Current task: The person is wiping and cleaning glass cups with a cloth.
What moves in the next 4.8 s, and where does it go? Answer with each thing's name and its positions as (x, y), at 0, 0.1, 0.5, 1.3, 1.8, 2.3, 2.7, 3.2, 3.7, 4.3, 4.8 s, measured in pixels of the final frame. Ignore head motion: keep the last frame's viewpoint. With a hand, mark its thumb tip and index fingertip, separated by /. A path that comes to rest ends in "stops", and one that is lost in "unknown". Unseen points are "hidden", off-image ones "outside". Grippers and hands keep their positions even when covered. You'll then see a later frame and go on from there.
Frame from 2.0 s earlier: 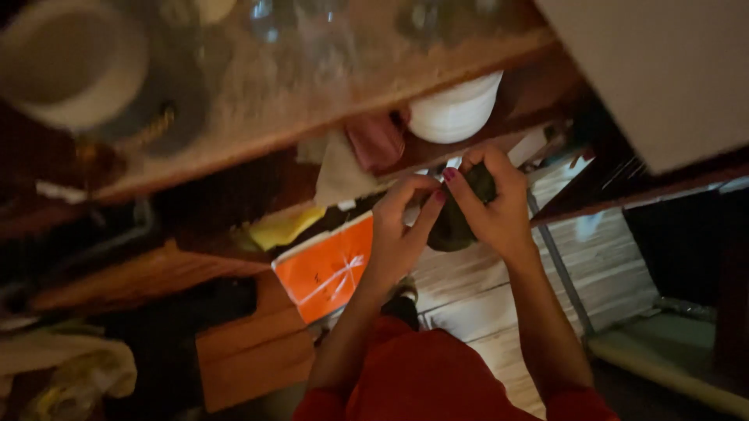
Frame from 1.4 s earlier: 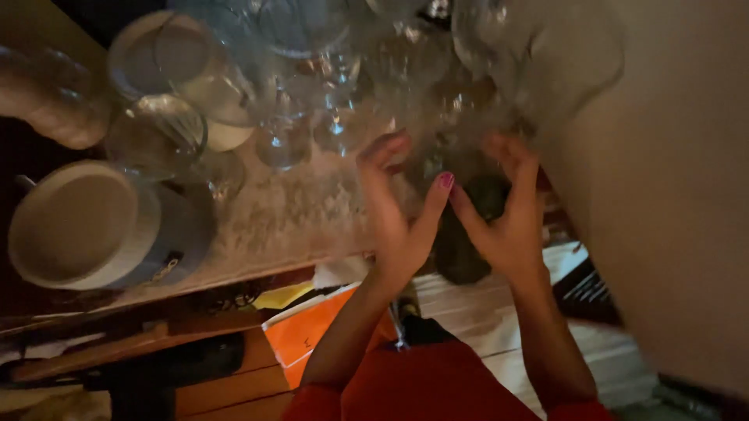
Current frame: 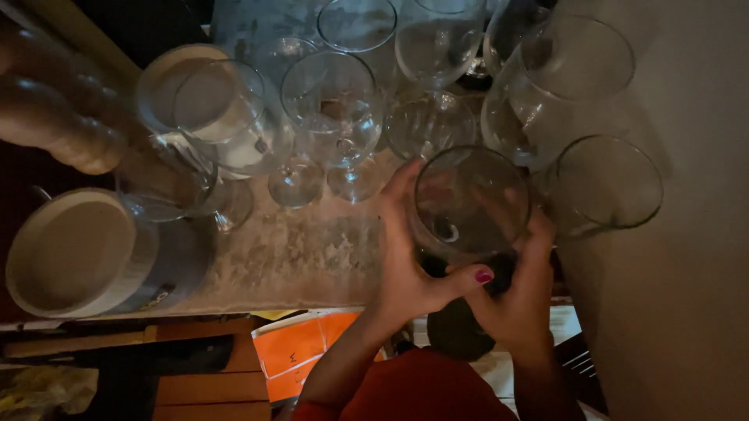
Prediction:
dark green cloth: (462, 316) (461, 320) (420, 319) (349, 346) (281, 354) (307, 345) (203, 378) (106, 394) (112, 381) (56, 396) (68, 398)
large stemmed wine glass: (466, 210) (466, 214) (423, 219) (279, 301) (248, 300) (241, 378) (120, 399) (29, 416) (14, 403) (33, 420) (36, 418)
left hand: (488, 266)/(414, 169) (486, 273)/(408, 167) (440, 271)/(375, 176) (315, 339)/(258, 262) (273, 318)/(216, 273) (251, 413)/(218, 330) outside/(75, 360) outside/(6, 354) outside/(8, 359) outside/(26, 369) outside/(20, 376)
right hand: (457, 260)/(519, 193) (455, 263)/(519, 199) (417, 262)/(473, 196) (341, 331)/(353, 276) (271, 357)/(301, 306) (314, 301)/(315, 278) (209, 374)/(218, 334) (110, 355)/(110, 327) (119, 351)/(122, 323) outside/(4, 413) (59, 406)/(70, 367)

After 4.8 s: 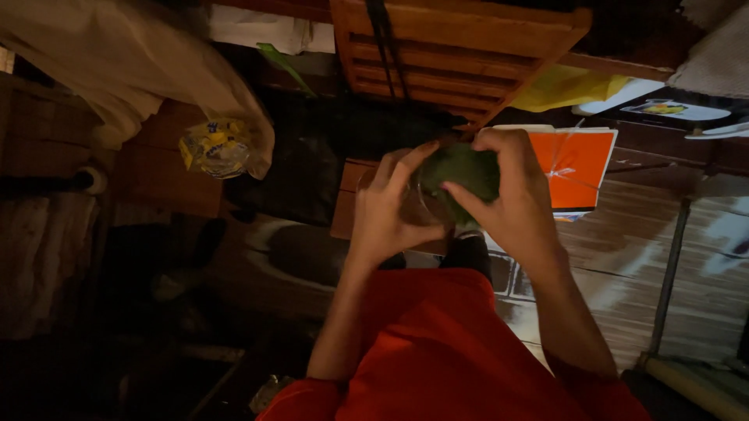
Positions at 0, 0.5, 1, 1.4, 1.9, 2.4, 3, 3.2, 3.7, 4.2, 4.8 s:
dark green cloth: (466, 178) (451, 170) (477, 150) (518, 136) (476, 123) (494, 150) (440, 173) (457, 154) (455, 156) (453, 162) (456, 156)
large stemmed wine glass: (435, 189) (422, 183) (421, 186) (425, 188) (416, 193) (426, 186) (426, 180) (416, 169) (403, 143) (396, 147) (456, 125)
left hand: (444, 219)/(430, 144) (443, 211)/(414, 134) (439, 214)/(411, 138) (451, 213)/(425, 135) (439, 222)/(421, 142) (453, 210)/(419, 136) (444, 207)/(414, 132) (442, 193)/(401, 127) (441, 168)/(368, 103) (438, 168)/(359, 114) (460, 183)/(403, 115)
right hand: (449, 185)/(479, 145) (470, 189)/(468, 138) (460, 210)/(425, 184) (441, 198)/(430, 160) (452, 209)/(423, 205) (425, 176)/(435, 167) (431, 207)/(434, 144) (452, 174)/(469, 124) (442, 209)/(474, 129) (431, 196)/(467, 114) (435, 176)/(458, 114)

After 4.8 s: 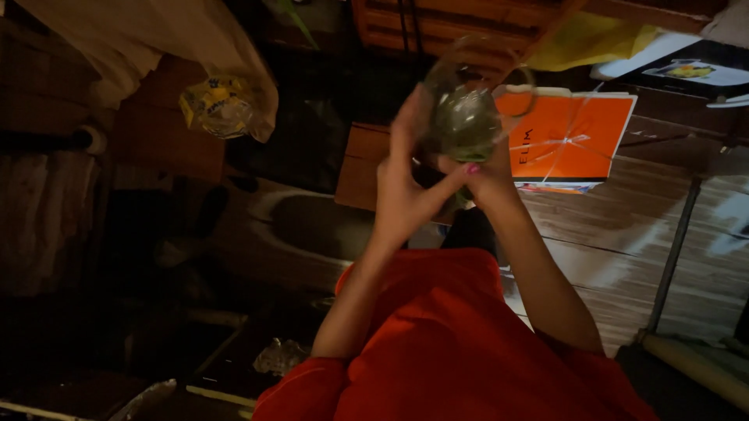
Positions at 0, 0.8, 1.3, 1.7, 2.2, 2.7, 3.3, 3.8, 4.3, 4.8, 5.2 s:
dark green cloth: (468, 140) (476, 200) (465, 206) (472, 227) (508, 238) (573, 188) outside hidden hidden hidden hidden
large stemmed wine glass: (470, 108) (368, 92) (424, 102) (508, 104) (587, 63) outside hidden hidden hidden hidden hidden
left hand: (472, 169)/(416, 94) (412, 138)/(364, 100) (458, 157)/(436, 120) (489, 182)/(463, 117) (459, 171)/(474, 147) (500, 137)/(521, 108) outside unknown
right hand: (445, 160)/(473, 97) (478, 169)/(465, 116) (447, 201)/(462, 143) (469, 189)/(470, 149) (487, 170)/(502, 143) (530, 143)/(563, 100) outside unknown

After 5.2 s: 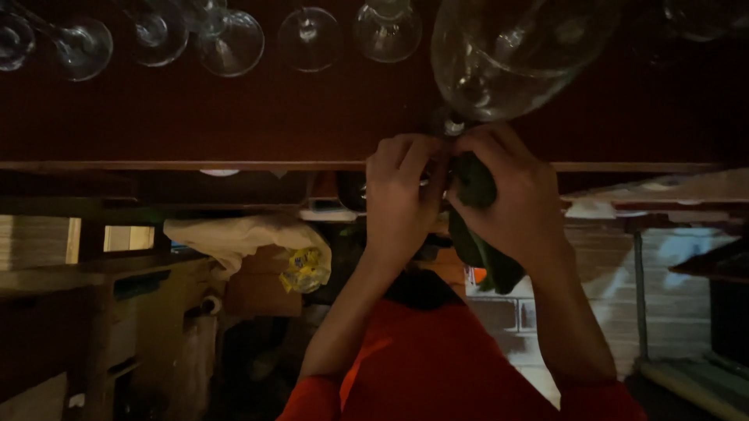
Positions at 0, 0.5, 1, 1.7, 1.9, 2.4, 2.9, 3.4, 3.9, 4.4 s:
dark green cloth: (477, 222) (470, 211) (467, 225) (469, 234) (483, 232) (495, 261) (470, 283) (446, 293) (457, 311) (509, 323)
large stemmed wine glass: (509, 58) (501, 49) (482, 41) (479, 28) (490, 38) (490, 38) hidden hidden hidden hidden
left hand: (441, 164)/(442, 146) (431, 167)/(433, 145) (426, 166)/(431, 143) (437, 170)/(446, 140) (448, 183)/(457, 161) (469, 249)/(468, 229) (451, 274)/(454, 272) (428, 285)/(428, 289) (454, 315)/(446, 295) (504, 327)/(498, 298)
right hand: (452, 184)/(457, 151) (450, 182)/(448, 137) (443, 194)/(447, 149) (448, 214)/(454, 151) (461, 220)/(468, 168) (492, 239)/(499, 221) (459, 284)/(478, 261) (437, 303)/(456, 276) (465, 307)/(477, 291) (521, 322)/(538, 310)

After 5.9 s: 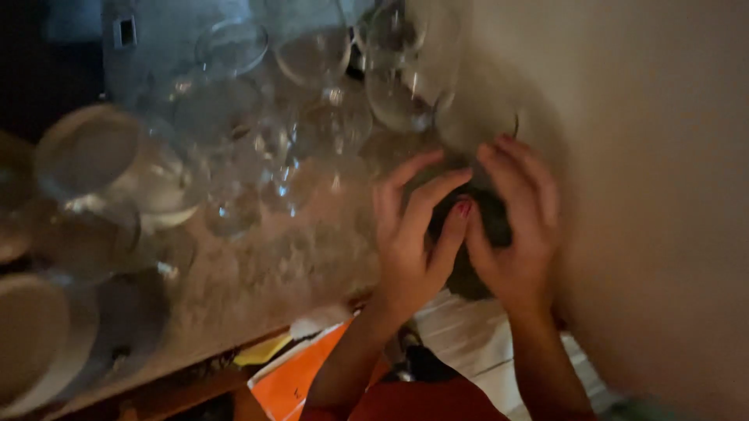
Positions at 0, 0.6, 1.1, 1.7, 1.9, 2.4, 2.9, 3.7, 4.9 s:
dark green cloth: (470, 234) (496, 253) (498, 289) (490, 331) (465, 342) (414, 390) outside outside outside
curved hurricane glass: (474, 131) (498, 174) (484, 213) (428, 272) (404, 300) (366, 373) outside outside outside
left hand: (459, 204)/(458, 172) (492, 221)/(485, 193) (484, 249)/(456, 173) (442, 290)/(408, 238) (409, 308)/(387, 275) (349, 361)/(346, 334) outside/(149, 420) outside outside
right hand: (475, 196)/(490, 151) (498, 219)/(515, 200) (490, 246)/(505, 233) (500, 272)/(505, 246) (489, 265)/(499, 255) (396, 319)/(396, 297) outside/(226, 386) outside/(77, 408) outside/(83, 412)

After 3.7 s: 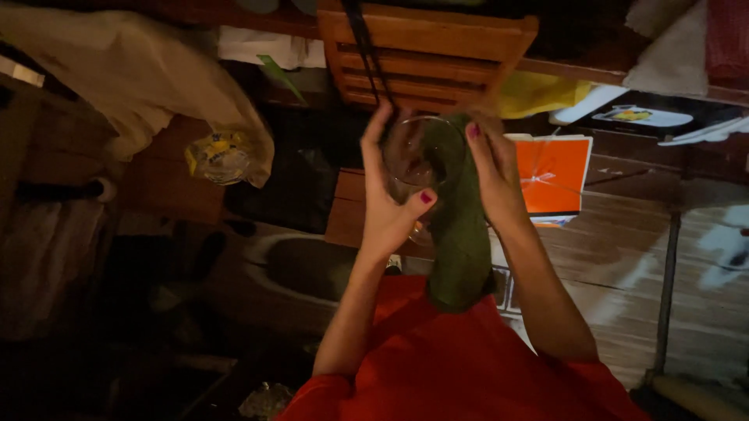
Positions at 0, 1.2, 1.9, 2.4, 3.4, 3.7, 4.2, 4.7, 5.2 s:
dark green cloth: (461, 216) (451, 200) (443, 243) (458, 225) (520, 145) (538, 123) outside hidden hidden
curved hurricane glass: (421, 164) (410, 143) (455, 143) (441, 137) outside outside hidden hidden hidden
left hand: (429, 193)/(387, 108) (421, 185)/(424, 158) (456, 185)/(440, 139) (450, 169)/(427, 137) (561, 76)/outside (605, 37)/outside unknown
right hand: (471, 128)/(458, 115) (468, 153)/(478, 118) (440, 217)/(460, 155) (448, 216)/(465, 182) (527, 80)/(552, 30) (540, 66)/(561, 1) outside unknown

